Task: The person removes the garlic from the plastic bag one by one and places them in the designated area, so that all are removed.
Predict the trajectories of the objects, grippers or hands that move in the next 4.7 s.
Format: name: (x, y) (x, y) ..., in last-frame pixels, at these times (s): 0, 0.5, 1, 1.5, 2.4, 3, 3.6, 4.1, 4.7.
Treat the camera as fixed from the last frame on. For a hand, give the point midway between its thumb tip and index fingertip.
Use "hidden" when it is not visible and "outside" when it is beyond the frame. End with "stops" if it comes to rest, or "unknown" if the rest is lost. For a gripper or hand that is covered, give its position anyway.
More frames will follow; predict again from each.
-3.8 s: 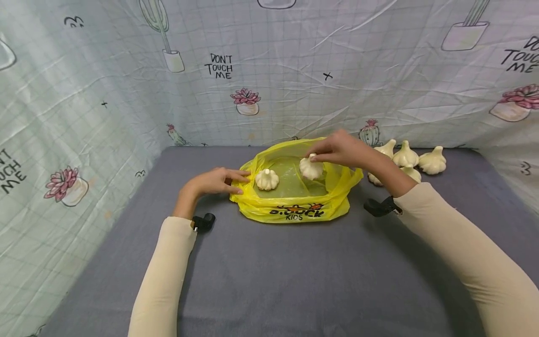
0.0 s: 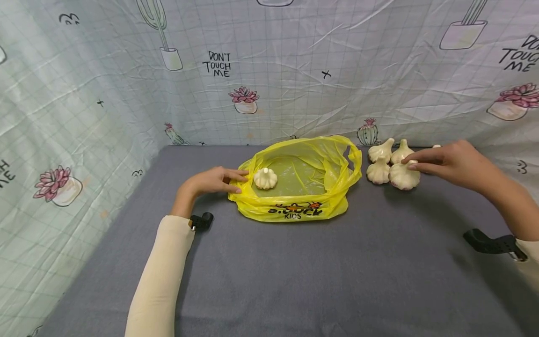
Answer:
white garlic bulb: (404, 175) (415, 177) (424, 178) (434, 182) (438, 179) (437, 178) stops
right hand: (408, 166) (418, 167) (429, 168) (440, 171) (443, 168) (440, 168) (435, 169) (432, 167) (410, 164)

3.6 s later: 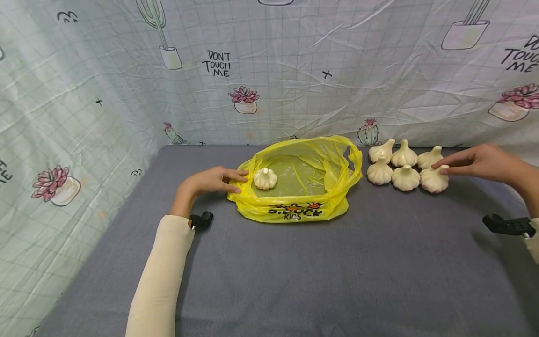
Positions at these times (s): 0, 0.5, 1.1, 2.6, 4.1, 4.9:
right hand: (436, 169) (433, 168) (411, 165) (327, 171) (270, 166) (259, 172)

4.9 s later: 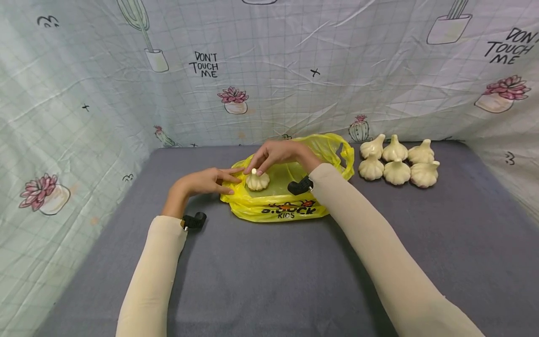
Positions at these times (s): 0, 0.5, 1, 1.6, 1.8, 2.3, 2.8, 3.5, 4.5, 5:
white garlic bulb: (258, 181) (259, 180) (266, 179) (279, 178) (282, 174) (289, 173) (297, 172) (310, 171) (348, 180) (366, 185)
right hand: (250, 173) (252, 171) (258, 170) (271, 170) (277, 167) (284, 167) (293, 166) (308, 164) (349, 172) (369, 175)

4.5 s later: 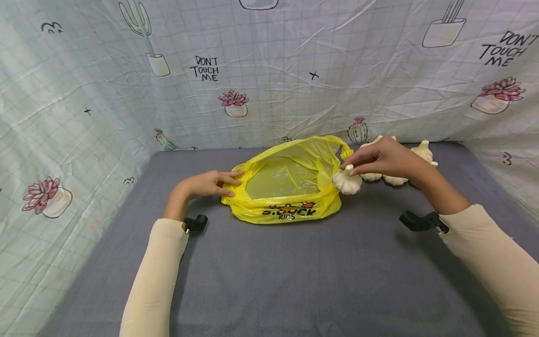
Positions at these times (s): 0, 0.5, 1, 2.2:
white garlic bulb: (347, 181) (365, 185) (379, 189) hidden
right hand: (348, 172) (368, 175) (381, 179) unknown

